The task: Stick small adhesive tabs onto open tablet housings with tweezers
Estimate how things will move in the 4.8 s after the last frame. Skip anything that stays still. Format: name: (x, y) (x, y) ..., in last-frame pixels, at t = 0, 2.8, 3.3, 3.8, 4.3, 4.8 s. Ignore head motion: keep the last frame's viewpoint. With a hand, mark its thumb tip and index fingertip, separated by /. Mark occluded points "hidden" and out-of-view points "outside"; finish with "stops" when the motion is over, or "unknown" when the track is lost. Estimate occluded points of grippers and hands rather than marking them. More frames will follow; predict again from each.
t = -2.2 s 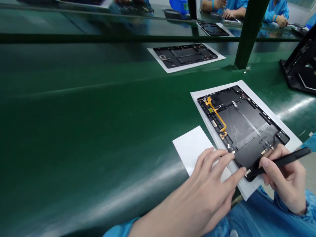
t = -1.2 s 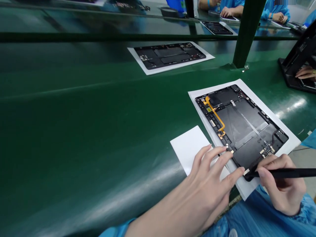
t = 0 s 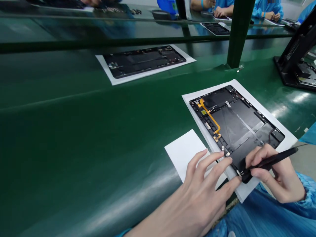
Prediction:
black tweezers: (272, 161) hidden hidden (274, 139) (288, 141) (281, 130)
open tablet housing on white liner: (145, 61) hidden (54, 56) (69, 45) (213, 102) (232, 118)

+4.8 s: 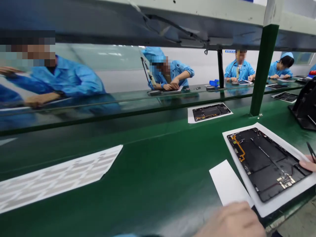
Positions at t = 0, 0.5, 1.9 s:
black tweezers: (302, 165) (301, 161) outside
open tablet housing on white liner: (252, 149) (264, 159) (252, 157)
blank white backing sheet: (230, 186) (244, 208) outside

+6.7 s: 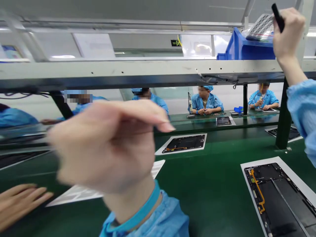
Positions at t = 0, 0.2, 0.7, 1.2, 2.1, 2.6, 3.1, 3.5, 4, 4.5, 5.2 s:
black tweezers: (278, 18) (276, 49) (271, 135) (259, 139) (238, 165) (257, 160) (263, 207) (262, 204) (260, 204) outside outside
small sheet of adhesive tabs: (261, 26) (257, 65) (244, 149) (242, 145) (238, 219) (242, 221) (243, 212) stops
right hand: (272, 17)/(267, 20) (270, 90)/(258, 88) (259, 133)/(248, 129) (246, 142)/(241, 134) (230, 181)/(237, 184) (240, 164)/(244, 177) (250, 213)/(258, 222) (252, 210)/(260, 219) (250, 213)/(257, 222) (293, 228)/outside outside

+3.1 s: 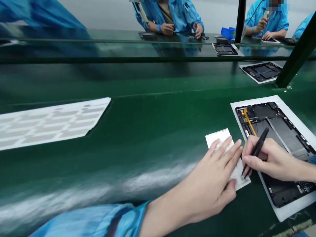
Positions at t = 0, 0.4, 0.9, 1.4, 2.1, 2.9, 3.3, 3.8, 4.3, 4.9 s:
black tweezers: (256, 151) (256, 148) (252, 148) outside outside outside outside outside outside outside
left hand: (232, 179)/(243, 149) (244, 180)/(245, 149) (245, 180)/(246, 150) (254, 188)/(259, 175) (279, 211)/(274, 207) (277, 211)/(279, 202) (271, 204)/(282, 195) (274, 205)/(279, 193) (259, 195)/(277, 190) (257, 194)/(278, 188)
right hand: (240, 157)/(248, 164) (242, 153)/(250, 161) (239, 156)/(247, 164) (298, 176)/(303, 183) (298, 186)/(307, 202) (299, 186)/(310, 206) (302, 185)/(311, 199) (291, 185)/(297, 195) (294, 183)/(307, 204) (293, 196)/(307, 215)

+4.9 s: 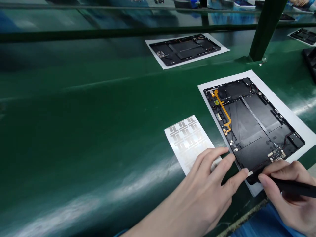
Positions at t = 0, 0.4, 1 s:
black tweezers: (291, 188) (288, 172) (285, 168)
left hand: (226, 182)/(247, 170) (229, 187)/(247, 179) (229, 189)/(243, 185)
right hand: (260, 176)/(270, 192) (271, 180)/(274, 179) (261, 177)/(266, 178)

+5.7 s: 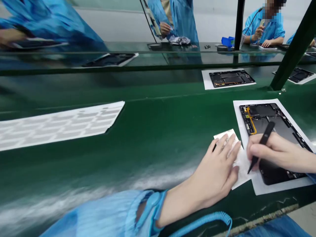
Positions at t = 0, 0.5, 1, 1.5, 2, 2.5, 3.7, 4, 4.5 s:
black tweezers: (261, 147) (253, 150) (252, 149) (250, 149) (291, 146) outside outside (314, 183) (309, 181)
left hand: (238, 167)/(243, 145) (234, 175)/(242, 147) (240, 177)/(241, 147) (240, 178)/(242, 147) (239, 178)/(250, 157) (272, 198)/(270, 205) (275, 190)/(276, 192) (273, 189)/(274, 192) (275, 191)/(274, 194)
right hand: (247, 145)/(255, 164) (241, 154)/(246, 164) (241, 153)/(247, 162) (240, 154)/(248, 162) (268, 153)/(270, 161) (299, 171)/(303, 180) (292, 173)/(298, 189) (292, 175)/(297, 187) (285, 173)/(290, 185)

